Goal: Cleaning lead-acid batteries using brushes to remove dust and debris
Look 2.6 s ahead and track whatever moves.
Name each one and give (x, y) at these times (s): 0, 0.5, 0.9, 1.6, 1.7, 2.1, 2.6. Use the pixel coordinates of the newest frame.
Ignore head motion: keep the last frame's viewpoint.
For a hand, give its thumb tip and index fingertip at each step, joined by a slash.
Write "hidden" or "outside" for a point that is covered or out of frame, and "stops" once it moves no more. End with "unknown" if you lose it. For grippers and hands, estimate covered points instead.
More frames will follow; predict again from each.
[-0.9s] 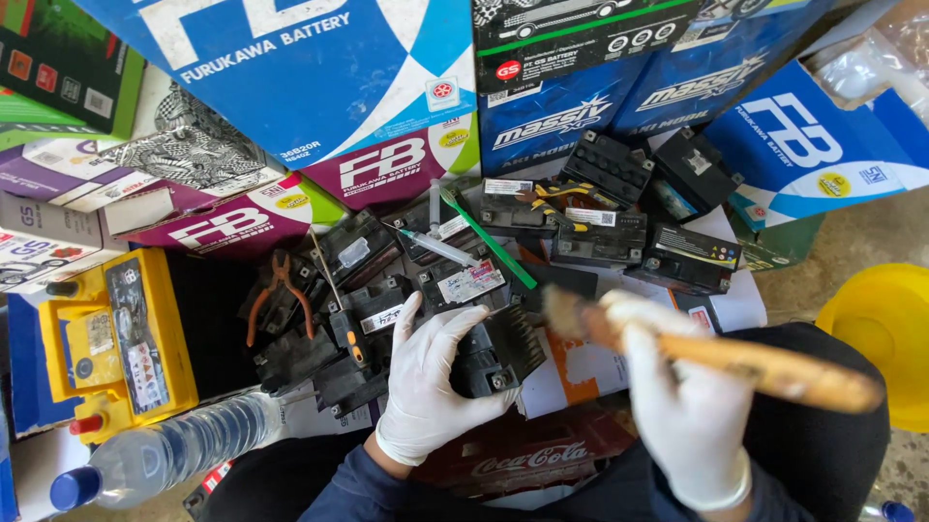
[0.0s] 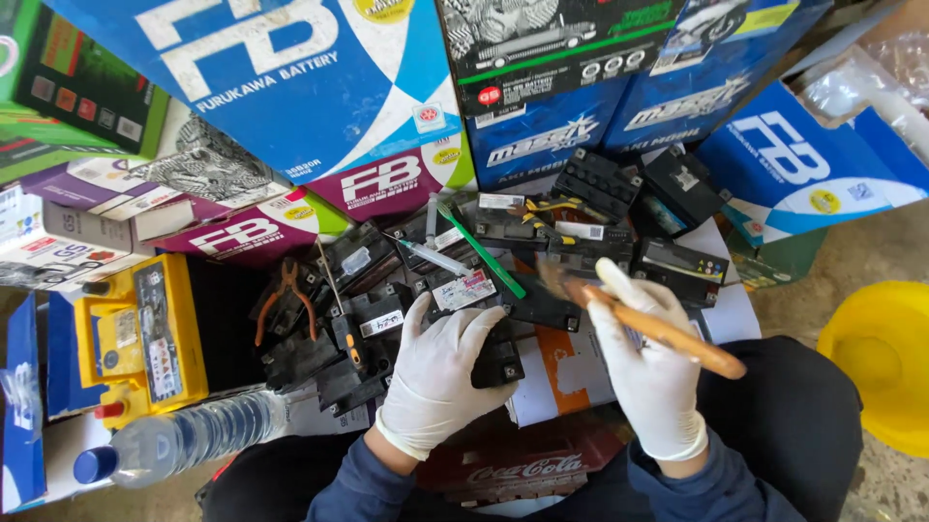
wooden-handled paintbrush: (639, 319) (635, 289) (627, 287) (560, 266) (558, 243) (538, 253) (532, 247)
left hand: (512, 383)/(501, 310) (515, 396)/(499, 310) (499, 398)/(491, 319) (508, 421)/(484, 308) (512, 417)/(478, 308) (468, 355)/(463, 300) (427, 333)/(437, 297)
right hand: (600, 305)/(608, 265) (623, 283)/(621, 256) (616, 284)/(615, 261) (549, 278)/(535, 238) (576, 265)/(534, 225) (564, 277)/(525, 255) (456, 274)/(446, 243)

